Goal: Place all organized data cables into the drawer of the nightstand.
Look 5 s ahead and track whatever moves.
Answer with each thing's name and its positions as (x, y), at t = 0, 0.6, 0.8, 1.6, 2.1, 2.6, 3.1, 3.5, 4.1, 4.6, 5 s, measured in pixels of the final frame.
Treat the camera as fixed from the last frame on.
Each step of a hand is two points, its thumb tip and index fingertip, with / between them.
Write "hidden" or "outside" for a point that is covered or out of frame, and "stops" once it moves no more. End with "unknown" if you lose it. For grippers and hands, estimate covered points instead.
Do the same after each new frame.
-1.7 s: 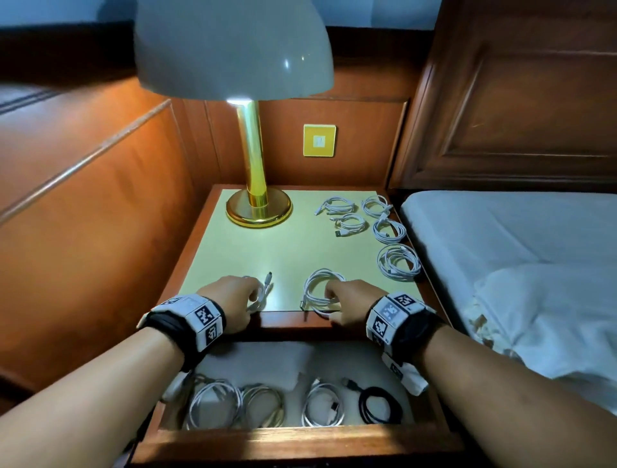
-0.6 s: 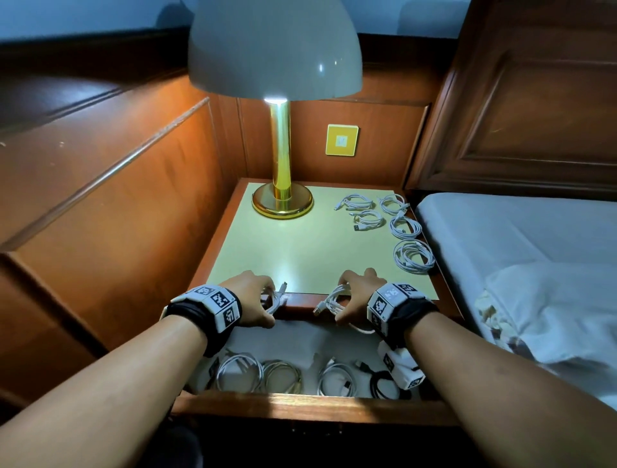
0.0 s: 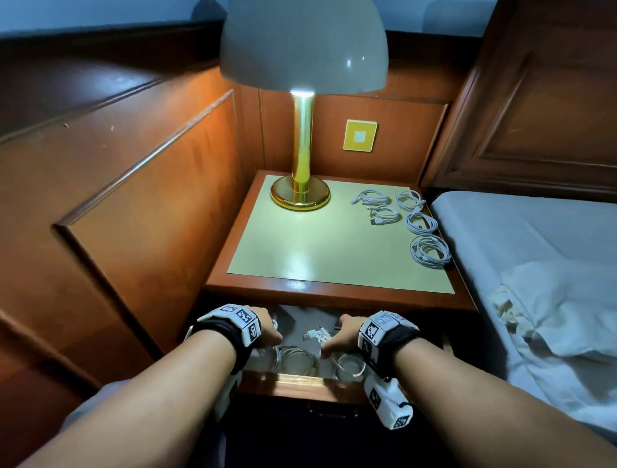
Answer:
coiled white data cable: (319, 336) (297, 328) (300, 328) hidden hidden (313, 330) stops
small coiled white cable: (385, 215) (385, 215) (385, 215) (385, 215) (385, 215) (379, 227) (354, 261) (353, 263) (345, 274) (346, 315) (336, 348)
large coiled white cable: (430, 251) (430, 251) (430, 251) (430, 251) (430, 251) (425, 255) (406, 266) (400, 266) (411, 279) (406, 337) (391, 353)
left hand: (278, 341)/(265, 331) (258, 349)/(251, 346) (268, 334)/(258, 334) (375, 272)/(368, 245) (397, 243)/(383, 208) (384, 244)/(372, 232) (370, 274)/(350, 243) (367, 274)/(352, 251) (348, 290)/(343, 264) (348, 337)/(346, 307) (340, 369)/(327, 337)
right hand: (319, 357)/(338, 336) (285, 330)/(301, 331) (303, 340)/(324, 342) (431, 278)/(444, 255) (425, 276)/(430, 252) (423, 279)/(427, 263) (399, 287)/(417, 250) (393, 278)/(408, 242) (402, 292)/(407, 263) (407, 356)/(396, 323) (391, 354)/(399, 340)

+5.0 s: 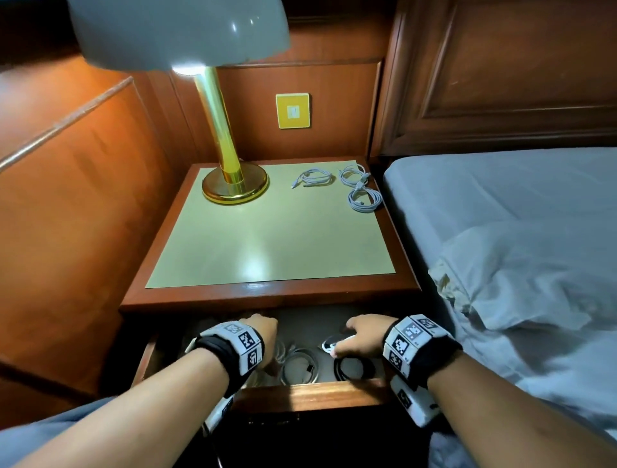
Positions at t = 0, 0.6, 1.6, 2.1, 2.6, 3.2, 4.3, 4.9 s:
small coiled white cable: (278, 349) (299, 331) (291, 328) stops
large coiled white cable: (337, 344) (341, 343) (353, 342) stops
coiled white data cable: (313, 178) (313, 178) (313, 178) (313, 178) (313, 178) (290, 206) (227, 275) (219, 344)
coiled white data cable: (364, 199) (364, 199) (364, 199) (364, 199) (364, 199) (356, 208) (297, 263) (322, 350)
left hand: (280, 373)/(269, 339) (298, 342)/(289, 335) (285, 280)/(287, 279) (292, 256)/(293, 243) (320, 212)/(301, 169) (278, 220)/(274, 214) (231, 298)/(224, 263) (217, 362)/(210, 336)
right hand: (330, 349)/(346, 329) (325, 325)/(352, 326) (359, 286)/(370, 274) (347, 257)/(369, 226) (339, 236)/(367, 193) (332, 243)/(353, 217) (282, 286)/(292, 247) (311, 367)/(324, 339)

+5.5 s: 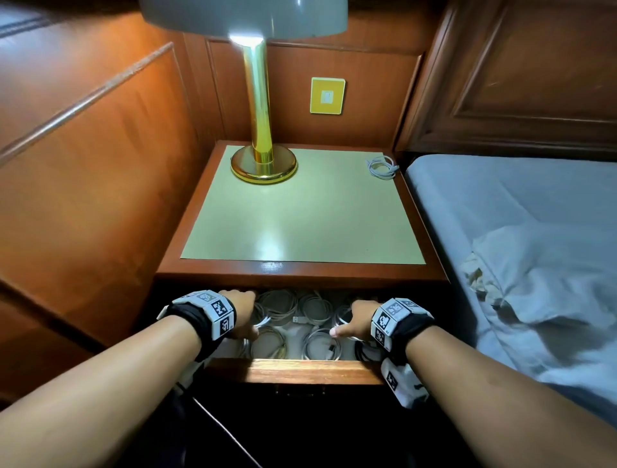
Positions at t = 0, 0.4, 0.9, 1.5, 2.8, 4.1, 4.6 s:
coiled white data cable: (255, 317) (253, 329) stops
coiled white data cable: (345, 317) (347, 331) stops
small coiled white cable: (382, 167) (382, 167) (382, 167) (382, 167) (379, 167) (316, 236) (296, 256)
left hand: (259, 336)/(246, 304) (265, 299)/(250, 298) (280, 264)/(268, 260) (308, 234)/(285, 207) (300, 228)/(287, 200) (238, 267)/(229, 244) (236, 273)/(233, 253)
right hand: (329, 330)/(356, 316) (332, 310)/(349, 305) (377, 269)/(385, 243) (355, 231)/(388, 190) (355, 198)/(377, 168) (300, 258)/(320, 213) (288, 272)/(293, 241)

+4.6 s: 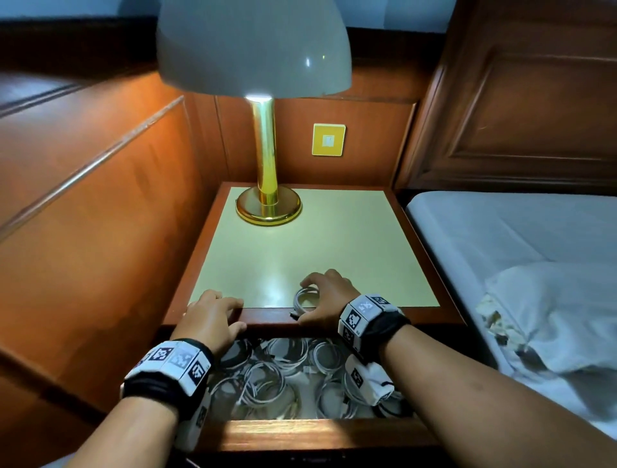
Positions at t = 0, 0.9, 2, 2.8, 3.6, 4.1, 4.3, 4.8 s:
small coiled white cable: (308, 301) (314, 369) (308, 374) (313, 371) stops
wooden nightstand drawer: (308, 398) (308, 398) (308, 398) (311, 391) (313, 388) (313, 390) (314, 393) (315, 373)
left hand: (246, 322)/(242, 300) (268, 385)/(261, 366) (270, 369)/(264, 345) (303, 437)/(299, 407) (292, 467)/(292, 438) (278, 451)/(290, 434) (281, 447)/(291, 430) (283, 411)/(281, 330)
right hand: (300, 320)/(304, 285) (304, 397)/(309, 353) (295, 394)/(319, 372) (384, 447)/(379, 407) (378, 456)/(374, 427) (375, 445)/(365, 417) (377, 451)/(357, 384) (373, 408)/(358, 323)

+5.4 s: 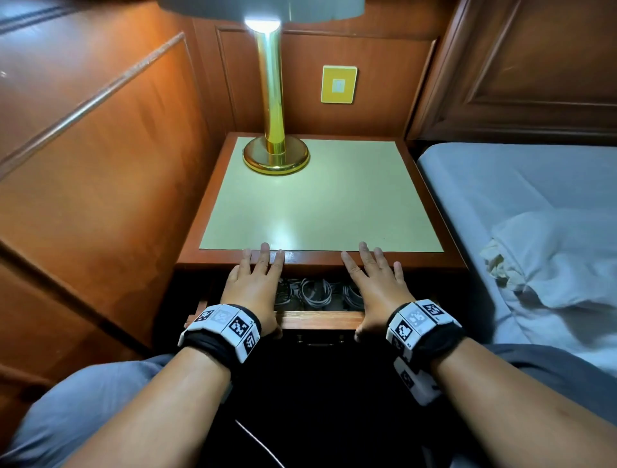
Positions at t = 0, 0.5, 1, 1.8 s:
wooden nightstand drawer: (318, 309) (319, 310) (319, 299) (320, 283)
left hand: (279, 327)/(278, 248) (281, 331)/(278, 248) (280, 305)/(283, 249) (282, 277)/(290, 234)
right hand: (355, 339)/(345, 249) (348, 337)/(341, 246) (342, 309)/(341, 245) (351, 285)/(339, 237)

